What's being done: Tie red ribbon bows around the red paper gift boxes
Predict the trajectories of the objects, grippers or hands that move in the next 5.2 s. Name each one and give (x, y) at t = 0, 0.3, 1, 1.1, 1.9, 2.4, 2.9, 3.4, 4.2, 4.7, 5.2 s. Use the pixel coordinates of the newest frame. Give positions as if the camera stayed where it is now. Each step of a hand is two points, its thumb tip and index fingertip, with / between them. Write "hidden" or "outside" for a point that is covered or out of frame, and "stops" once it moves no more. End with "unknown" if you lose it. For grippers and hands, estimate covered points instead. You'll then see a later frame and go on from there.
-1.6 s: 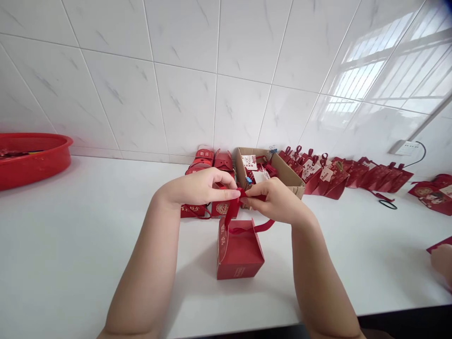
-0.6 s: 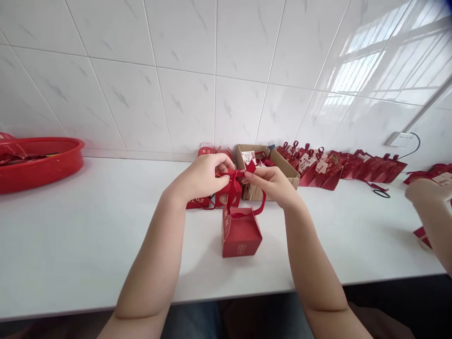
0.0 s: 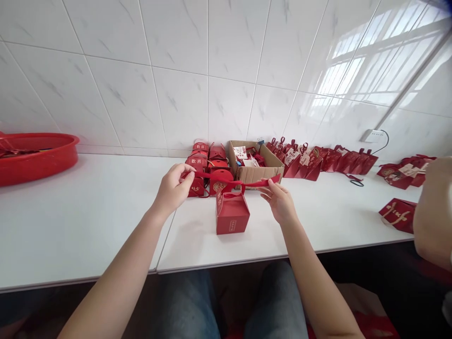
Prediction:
red satin ribbon: (232, 184) (229, 200) (231, 200) (231, 200) (230, 199) (231, 200) (230, 202) (232, 204) (247, 196) (234, 198) (227, 196)
left hand: (194, 173)/(196, 174) (164, 199)/(166, 200) (202, 200)/(200, 193) (222, 204)/(219, 193) (224, 201)/(220, 189) (220, 202)/(212, 212) (217, 206)/(209, 216) (217, 205)/(208, 215) (247, 188)/(243, 199) (228, 188)/(225, 188) (226, 192)/(218, 202)
right hand: (268, 180)/(262, 182) (280, 205)/(277, 211) (264, 203)/(262, 194) (249, 204)/(244, 193) (242, 201)/(239, 191) (241, 199)/(249, 210) (242, 202)/(252, 212) (247, 203)/(254, 213) (248, 194)/(243, 192) (237, 195)/(236, 197) (233, 198)/(228, 200)

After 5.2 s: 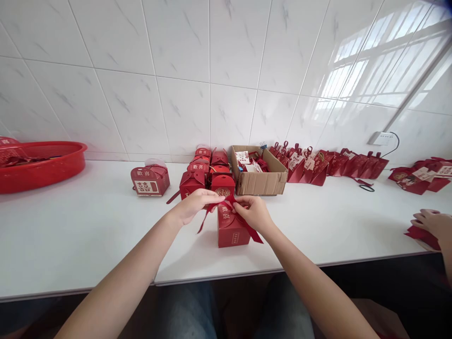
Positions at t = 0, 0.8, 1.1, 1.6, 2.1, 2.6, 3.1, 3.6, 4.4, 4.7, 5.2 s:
red satin ribbon: (228, 203) (235, 199) (235, 198) (232, 203) (233, 208) (235, 208) (236, 206) (235, 211) stops
left hand: (227, 199)/(219, 210) (233, 200)/(228, 203) (230, 199)/(227, 205) (231, 203)/(227, 200) (232, 207)/(230, 205) (227, 209)/(231, 208) (232, 205)/(230, 203) (232, 213)/(232, 215) (233, 210)/(232, 214) (231, 209)/(230, 213) (231, 207)/(231, 209)
right hand: (235, 205)/(230, 208) (235, 206)/(232, 210) (237, 205)/(240, 188) (236, 207)/(231, 203) (233, 213)/(230, 207) (233, 210)/(233, 212) (233, 204)/(232, 217) (235, 211)/(231, 217) (249, 209)/(248, 200) (245, 207)/(247, 195) (251, 200)/(249, 202)

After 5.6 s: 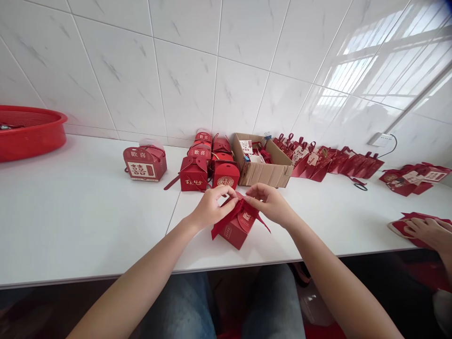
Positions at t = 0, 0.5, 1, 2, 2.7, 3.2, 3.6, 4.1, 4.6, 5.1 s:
red satin ribbon: (240, 202) (239, 203) (237, 206) (242, 204) (236, 208) (234, 211) (243, 204) (245, 204) (242, 205) (241, 205)
left hand: (238, 199)/(238, 200) (238, 197)/(238, 199) (237, 197)/(237, 198) (240, 198)/(234, 200) (237, 196)/(234, 202) (234, 194)/(229, 200) (241, 198)/(239, 195) (246, 204)/(243, 204) (238, 199)/(240, 196) (228, 205)/(233, 203)
right hand: (244, 197)/(247, 197) (252, 202)/(239, 202) (258, 209)/(236, 207) (253, 208)/(246, 201) (253, 210)/(233, 210) (253, 212)/(232, 215) (253, 200)/(244, 197) (248, 195)/(246, 192) (254, 196)/(249, 187) (255, 201)/(249, 193)

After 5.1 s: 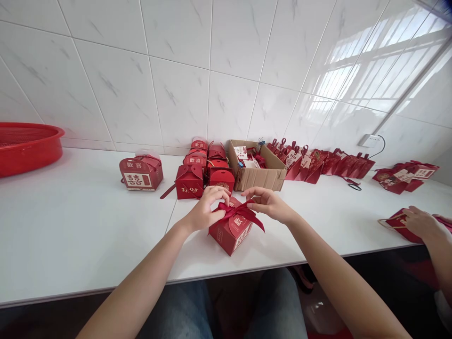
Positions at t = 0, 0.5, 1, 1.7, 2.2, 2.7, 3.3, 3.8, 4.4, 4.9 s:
left hand: (223, 211)/(228, 209) (220, 211)/(226, 208) (233, 209)/(226, 212) (238, 209)/(228, 210) (238, 209)/(230, 211) (236, 210)/(230, 207) (238, 213)/(235, 208) (237, 213)/(230, 210) (239, 211)/(228, 211) (241, 215)/(222, 210)
right hand: (248, 206)/(243, 198) (249, 203)/(244, 201) (226, 238)/(223, 229) (227, 236)/(220, 238) (256, 221)/(245, 202) (244, 211)/(235, 206) (244, 209)/(239, 202) (248, 213)/(241, 204) (240, 204)/(241, 201) (242, 204)/(244, 201)

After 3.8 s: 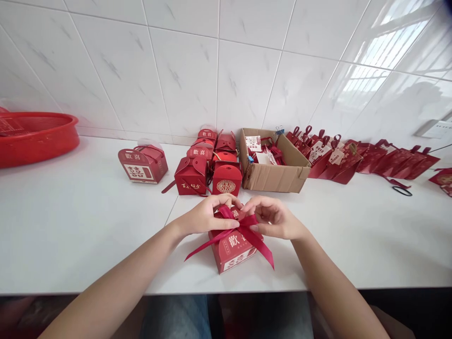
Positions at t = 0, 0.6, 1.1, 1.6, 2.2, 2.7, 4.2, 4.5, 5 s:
red satin ribbon: (240, 223) (240, 223) (242, 225) (241, 225) (232, 228) (227, 232) (240, 224) (241, 224) (235, 227)
left hand: (239, 225)/(232, 218) (241, 223)/(228, 220) (244, 227)/(220, 218) (244, 228)/(221, 219) (238, 203)/(232, 217) (240, 212)/(221, 217) (242, 229)/(231, 227) (242, 229)/(231, 225) (224, 192)/(223, 216)
right hand: (252, 228)/(245, 214) (243, 214)/(245, 210) (246, 215)/(249, 210) (249, 211)/(255, 208) (236, 225)/(234, 224) (235, 229)/(241, 238) (252, 210)/(258, 212) (251, 207)/(256, 204) (259, 197)/(250, 195)

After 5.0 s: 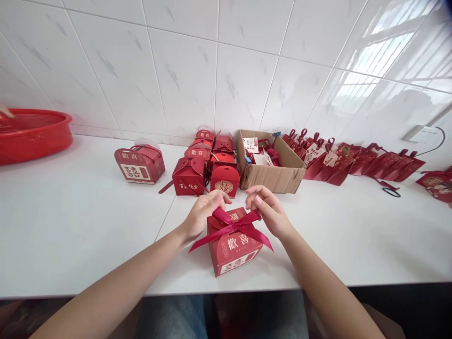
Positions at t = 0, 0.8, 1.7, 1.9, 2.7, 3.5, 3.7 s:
red paper gift box: (234, 244) (228, 240) (304, 187) (314, 181) stops
red satin ribbon: (234, 226) (230, 222) (313, 178) (322, 173) (317, 172) stops
red gift box with cord handles: (140, 164) (140, 164) (140, 164) (140, 164) (140, 164) (141, 163) (139, 151)
left hand: (222, 192)/(221, 217) (210, 180)/(215, 208) (229, 196)/(232, 203) (229, 196)/(231, 204) (231, 209)/(234, 207) (153, 164)/(113, 143) (152, 167)/(110, 135)
right hand: (256, 197)/(248, 195) (248, 266)/(224, 222) unknown

